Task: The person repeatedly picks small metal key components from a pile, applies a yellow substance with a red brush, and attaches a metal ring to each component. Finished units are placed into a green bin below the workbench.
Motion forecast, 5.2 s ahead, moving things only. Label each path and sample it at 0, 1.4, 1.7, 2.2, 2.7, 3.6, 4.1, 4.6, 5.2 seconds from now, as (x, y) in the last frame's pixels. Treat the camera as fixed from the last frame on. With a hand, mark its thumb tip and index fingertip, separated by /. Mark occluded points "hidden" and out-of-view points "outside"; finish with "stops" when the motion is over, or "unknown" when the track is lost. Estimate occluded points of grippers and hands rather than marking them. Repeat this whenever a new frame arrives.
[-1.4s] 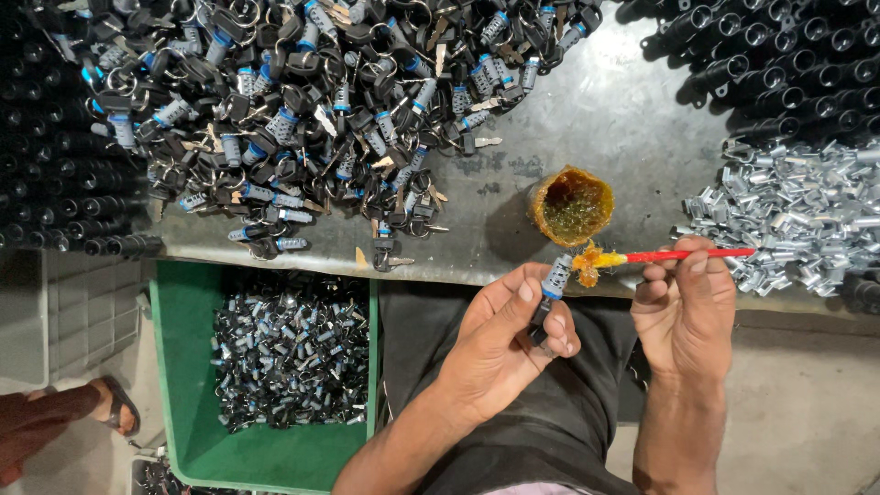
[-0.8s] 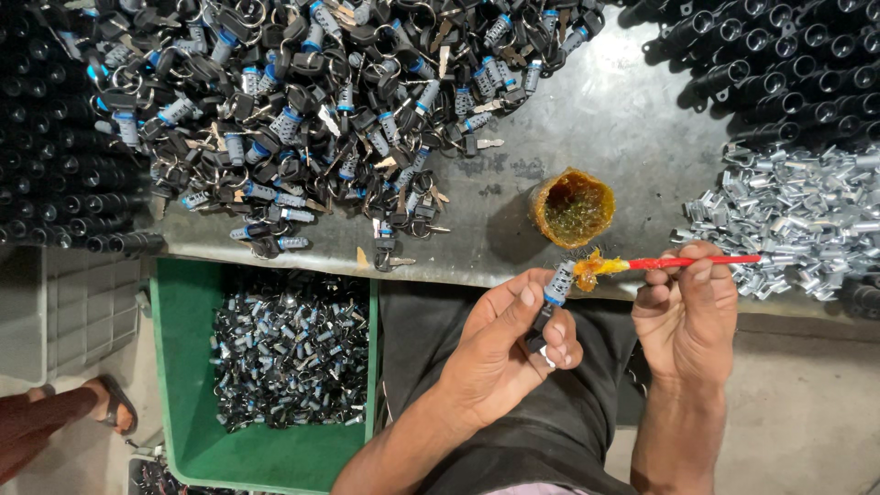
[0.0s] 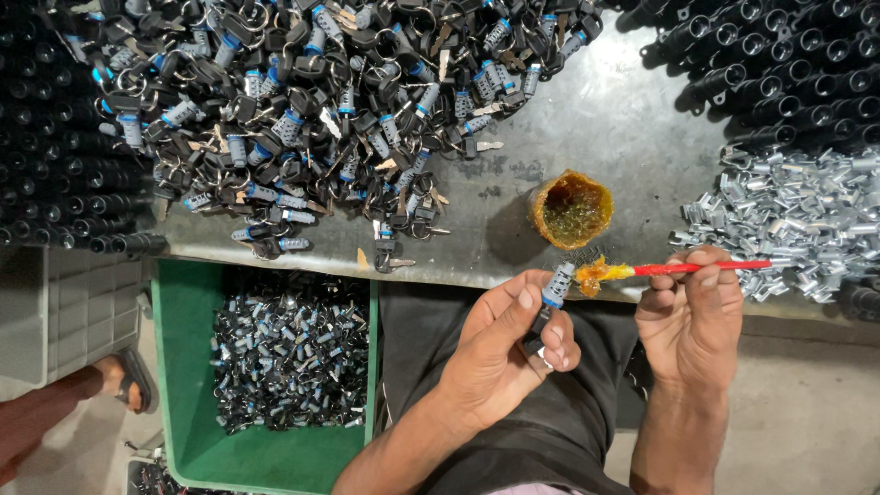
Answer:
red-handled brush: (674, 269) (713, 286) (721, 289) (731, 296) (732, 307) (753, 280) (700, 244) stops
grey and blue lock cylinder with keys: (554, 298) (552, 296) (553, 296) (554, 298) (551, 296) (516, 292) (526, 310) (542, 307) (551, 312)
left hand: (524, 292)/(552, 285) (527, 291)/(551, 282) (526, 291)/(550, 282) (528, 294)/(554, 287) (524, 293)/(548, 283) (493, 287)/(520, 279) (505, 303)/(532, 297) (522, 312)/(535, 299) (539, 320)/(541, 301)
right hand: (712, 272)/(697, 266) (748, 298)/(736, 296) (758, 302)/(745, 299) (765, 312)/(749, 308) (763, 325)/(758, 325) (750, 266)/(748, 264) (577, 309)/(583, 274) (572, 304)/(574, 294) (575, 312)/(595, 303)

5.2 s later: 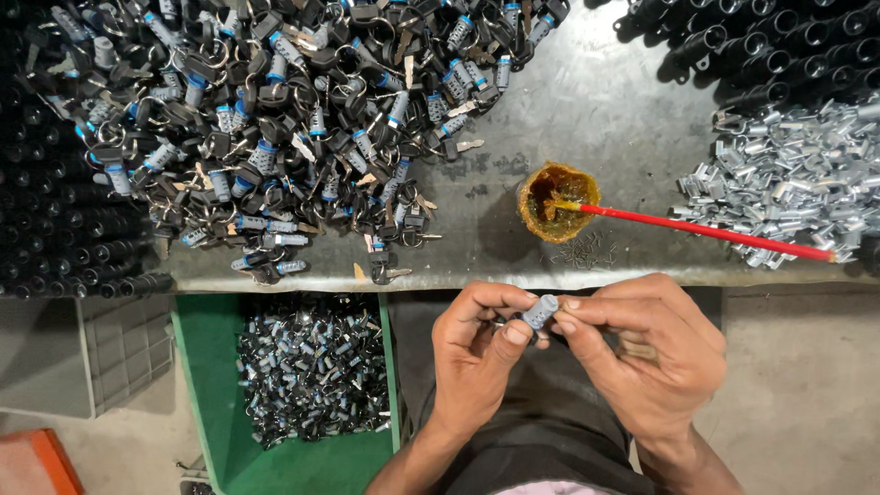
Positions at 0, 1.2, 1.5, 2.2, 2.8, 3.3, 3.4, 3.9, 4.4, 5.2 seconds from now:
red-handled brush: (690, 228) (716, 254) (690, 232) (690, 232) (690, 232) (690, 232) (690, 232) (702, 246) (702, 256) (658, 227)
grey and blue lock cylinder with keys: (538, 315) (519, 265) hidden hidden hidden hidden hidden hidden hidden hidden
grey and blue lock cylinder with keys: (378, 258) (378, 258) (378, 258) (444, 283) (506, 306) (517, 317) (518, 318) (506, 247) (504, 281) hidden
black-headed keys on a ring: hidden hidden hidden (493, 189) (493, 189) (493, 189) (493, 189) (493, 189) (493, 189) (530, 321)
left hand: (525, 325)/(529, 302) (503, 258)/(525, 254) (377, 342)/(370, 330) (459, 235)/(440, 221) (497, 310)/(511, 298) (507, 317)/(529, 305) (503, 324)/(521, 303) (487, 245)/(505, 241) (499, 288)/(514, 266) (501, 335)/(514, 298)
right hand: (562, 313)/(581, 303) (719, 242)/(714, 240) (620, 264)/(620, 240) (558, 303)/(564, 296) (522, 319)/(530, 307) (530, 331)/(555, 298) (558, 323)/(594, 257) (703, 232)/(699, 231) (698, 234)/(695, 236) (574, 294)/(507, 283)

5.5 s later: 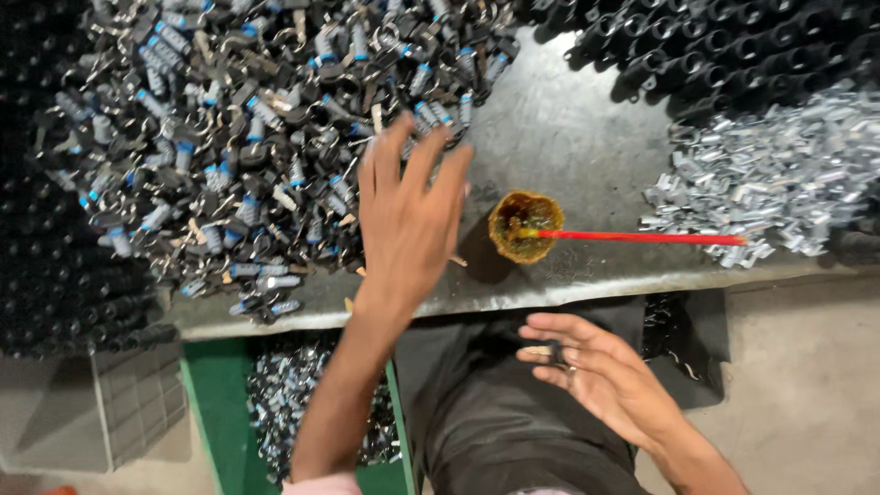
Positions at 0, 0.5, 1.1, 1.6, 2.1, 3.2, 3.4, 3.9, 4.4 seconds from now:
black-headed keys on a ring: (553, 355) outside hidden hidden hidden hidden hidden hidden hidden
pile of lock cylinders with keys: (268, 158) (268, 158) (268, 158) (240, 129) (230, 139) (259, 121) (238, 115) (227, 137) (248, 156)
left hand: (459, 192)/(459, 154) (487, 178)/(483, 150) (405, 258)/(344, 211) (332, 278)/(191, 269) (328, 257)/(177, 258) (309, 256)/(174, 275) (298, 257)/(178, 269) (293, 276)/(166, 275) (271, 309)/(188, 284)
right hand: (570, 352)/(537, 323) outside (681, 53)/outside (304, 66)/outside (183, 180)/(156, 109) (209, 242)/(121, 208) (229, 223)/(161, 194) (279, 270)/(206, 231) unknown

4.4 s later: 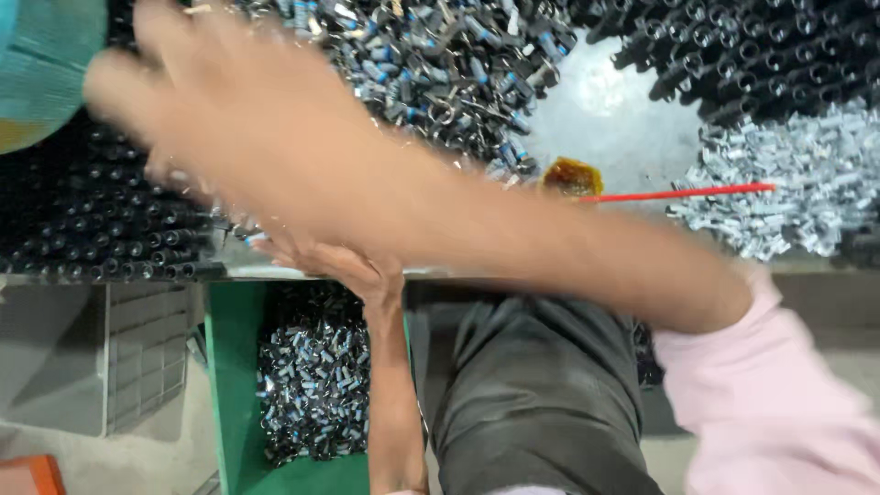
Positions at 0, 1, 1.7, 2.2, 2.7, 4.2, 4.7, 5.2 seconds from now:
red-handled brush: (667, 194) (667, 194) (667, 194) (667, 194) (667, 194) (667, 194) (663, 204) (644, 195)
grey and blue lock cylinder with keys: hidden hidden hidden hidden (448, 225) (524, 285) (521, 233) hidden
grey and blue lock cylinder with keys: hidden (444, 244) (493, 234) (485, 230) (477, 226) stops
left hand: (386, 236)/(309, 210) (451, 250)/(445, 236) (496, 233)/(494, 216) (483, 201)/(484, 197) (456, 227)/(468, 204) (514, 290)/(522, 275) (506, 233)/(518, 230) (432, 325)/(426, 315)

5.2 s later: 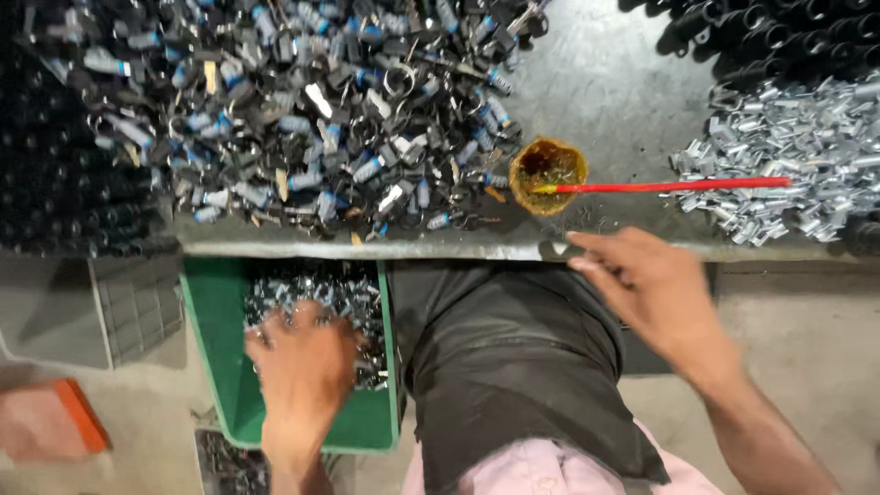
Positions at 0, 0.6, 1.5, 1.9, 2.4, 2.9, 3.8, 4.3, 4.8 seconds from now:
grey and blue lock cylinder with keys: (443, 220) (422, 273) (507, 235) (503, 232) (489, 235) (505, 272) (512, 277) (513, 277) (505, 281)
left hand: (393, 328)/(386, 316) (442, 271)/(444, 267) (516, 237)/(503, 241) (513, 230)/(501, 241) (501, 243)/(496, 227) (500, 283)/(507, 267) (504, 282)/(516, 270) (504, 282)/(518, 272) (493, 290)/(504, 272)
right hand: (585, 262)/(583, 230) (546, 285)/(546, 274) (529, 252)/(535, 244) (531, 247)/(532, 239) (552, 257)/(566, 253) (518, 284)/(531, 273) (527, 290)/(535, 276) (529, 293)/(537, 279) (587, 245)/(626, 191)

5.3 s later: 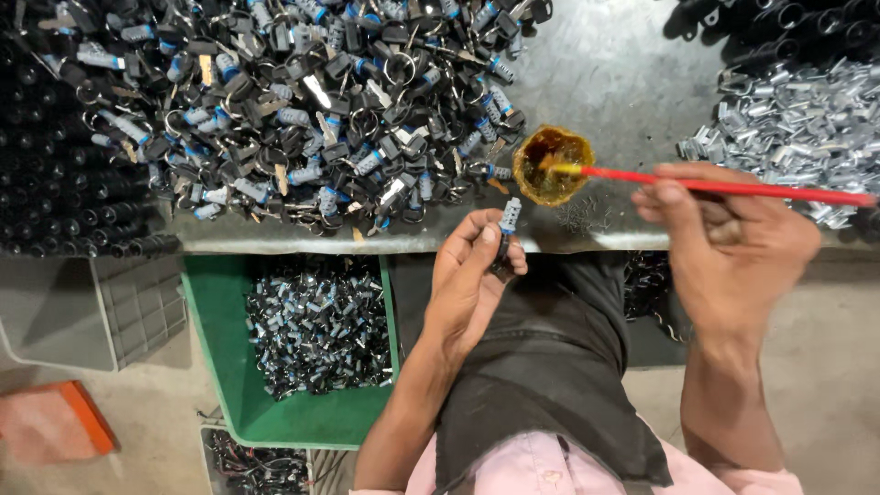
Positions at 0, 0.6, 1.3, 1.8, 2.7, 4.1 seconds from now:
red-handled brush: (712, 186) (666, 186) stops
grey and blue lock cylinder with keys: (507, 224) (453, 283) hidden hidden hidden hidden
grey and blue lock cylinder with keys: (496, 172) (496, 172) (483, 248) (473, 307) (518, 278) (449, 279)
left hand: (490, 233)/(502, 225) (444, 284)/(469, 261) (481, 172)/(477, 175) (460, 273)/(477, 308) (506, 288)/(520, 272) (429, 289)/(457, 261)
right hand: (663, 185)/(665, 173) (600, 231)/(599, 212) (540, 272)/(539, 261) (543, 285)/(551, 277) (533, 293)/(541, 282) (621, 203)/(621, 185)

